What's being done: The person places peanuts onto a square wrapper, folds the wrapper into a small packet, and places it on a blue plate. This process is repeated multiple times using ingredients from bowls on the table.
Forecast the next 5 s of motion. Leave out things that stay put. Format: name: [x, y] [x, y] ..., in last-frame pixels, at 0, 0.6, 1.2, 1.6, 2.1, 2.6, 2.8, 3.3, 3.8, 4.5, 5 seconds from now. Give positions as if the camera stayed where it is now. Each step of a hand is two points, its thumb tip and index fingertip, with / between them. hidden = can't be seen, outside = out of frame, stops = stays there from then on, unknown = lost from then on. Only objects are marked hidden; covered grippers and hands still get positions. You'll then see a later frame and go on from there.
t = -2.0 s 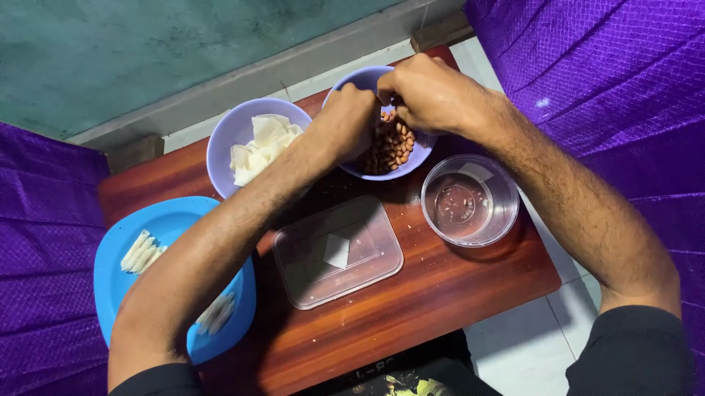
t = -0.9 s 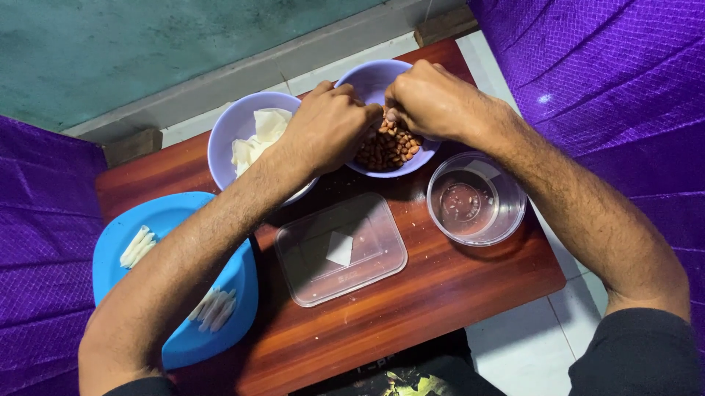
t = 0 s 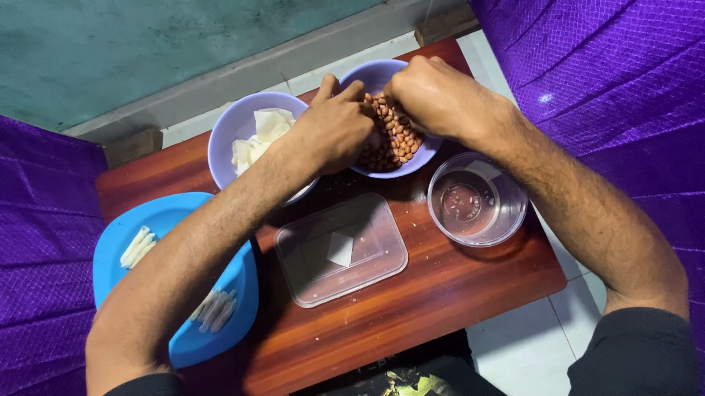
brown peanut: hidden hidden [374, 132] [339, 264] [342, 267] [341, 261] [340, 262] hidden hidden hidden hidden
left hand: [361, 137]/[353, 142] [358, 125]/[356, 121] [342, 200]/[342, 195] [328, 285]/[332, 279] [334, 272]/[333, 268] [334, 269]/[334, 266] [331, 268]/[332, 264] [328, 267]/[332, 256] [331, 267]/[332, 255] [332, 264]/[334, 260] [329, 255]/[329, 254]
right hand: [422, 107]/[411, 110] [423, 120]/[408, 123] [377, 133]/[372, 121] [345, 264]/[335, 265] [346, 266]/[342, 263] [351, 266]/[346, 263] [351, 264]/[345, 261] [347, 263]/[349, 260] [344, 257]/[347, 256] [350, 255]/[344, 251] [343, 255]/[336, 250]

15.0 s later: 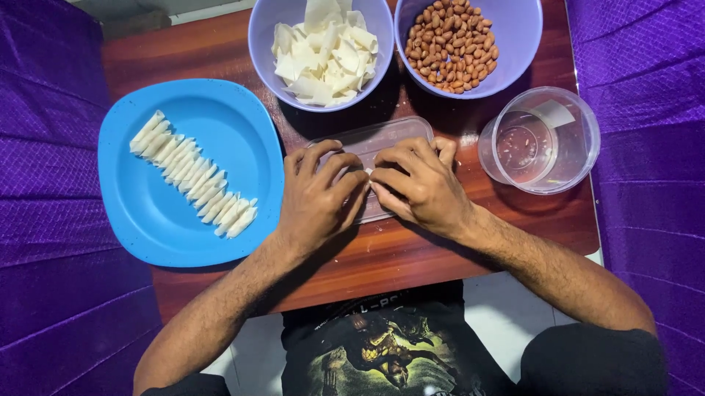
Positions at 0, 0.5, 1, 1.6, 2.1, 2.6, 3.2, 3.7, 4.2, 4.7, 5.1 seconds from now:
small white square wrapper: [369, 173] [368, 173] [368, 174] [390, 180] [397, 225] [413, 231] [418, 234] [415, 236] [415, 241] [408, 234] [399, 230]
left hand: [367, 178]/[362, 180] [364, 176]/[361, 178] [363, 176]/[362, 178] [380, 228]/[384, 205] [400, 242]/[404, 221] [412, 235]/[420, 240] [414, 238]/[422, 234] [410, 240]/[416, 241] [411, 244]/[413, 240] [409, 242]/[411, 239] [401, 236]/[404, 232]
right hand: [372, 180]/[374, 177] [372, 179]/[373, 172] [372, 178]/[373, 173] [397, 184]/[400, 178] [412, 246]/[413, 222] [457, 198]/[522, 152] [468, 195]/[526, 157] [437, 269]/[443, 245] [432, 260]/[431, 249] [421, 242]/[418, 228] [419, 241]/[409, 235]

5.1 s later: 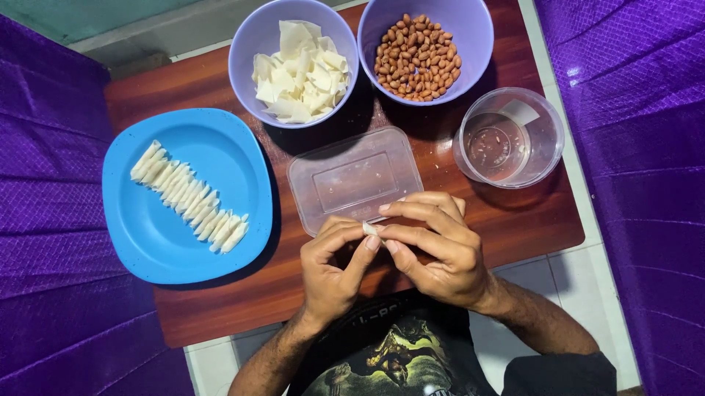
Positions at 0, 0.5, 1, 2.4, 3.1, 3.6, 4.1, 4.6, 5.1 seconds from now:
small white square wrapper: [372, 231] [367, 232] [365, 232] [374, 243] [370, 243] [361, 244] [332, 249] [256, 267] [203, 228]
left hand: [377, 237]/[381, 233] [371, 237]/[377, 234] [370, 238]/[374, 234] [376, 244]/[351, 204] [370, 248]/[348, 206] [361, 249]/[339, 209] [339, 256]/[327, 234] [265, 275]/[254, 262] [176, 257]/[172, 256]
right hand: [389, 239]/[380, 234] [386, 240]/[374, 234] [384, 249]/[379, 229] [373, 249]/[396, 283] [368, 249]/[406, 275] [361, 251]/[381, 265] [335, 258]/[343, 257] [254, 273]/[226, 252] [207, 228]/[163, 210]

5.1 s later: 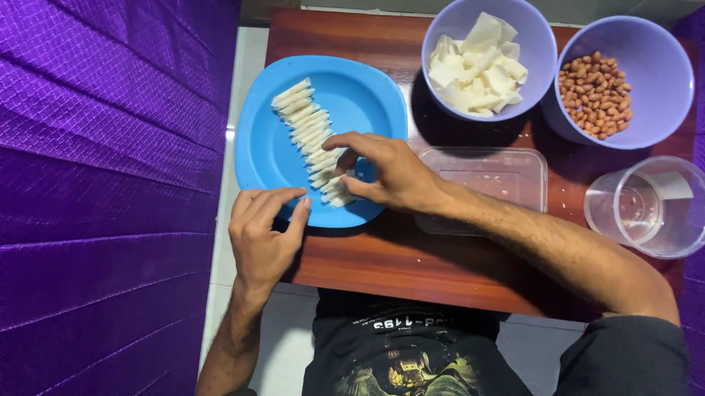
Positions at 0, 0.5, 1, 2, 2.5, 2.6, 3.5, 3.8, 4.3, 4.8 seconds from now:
small white square wrapper: [343, 178] [331, 174] [336, 165] hidden hidden hidden hidden hidden hidden hidden
bunch of white wrappers: [484, 54] [484, 54] [484, 54] [492, 63] [535, 20] [544, 19] [548, 26] [525, 45] stops
small white square wrapper: hidden hidden hidden hidden hidden hidden [484, 38] [482, 42] [513, 75] [528, 145]
left hand: [308, 196]/[307, 193] [320, 191]/[329, 183] [323, 187]/[334, 167] [458, 78]/[451, 62] [460, 80]/[465, 58] [467, 76]/[465, 52] [480, 25]/[459, 56] [479, 29]/[462, 54] [499, 65]/[495, 73] [528, 117]/[514, 136]
right hand: [341, 180]/[319, 147] [349, 176]/[327, 160] [355, 177]/[328, 157] [501, 86]/[476, 67] [543, 31]/[526, 10] [552, 33]/[537, 18] [536, 40]/[517, 29] [523, 61]/outside [530, 98]/[514, 95] [543, 167]/[531, 168]

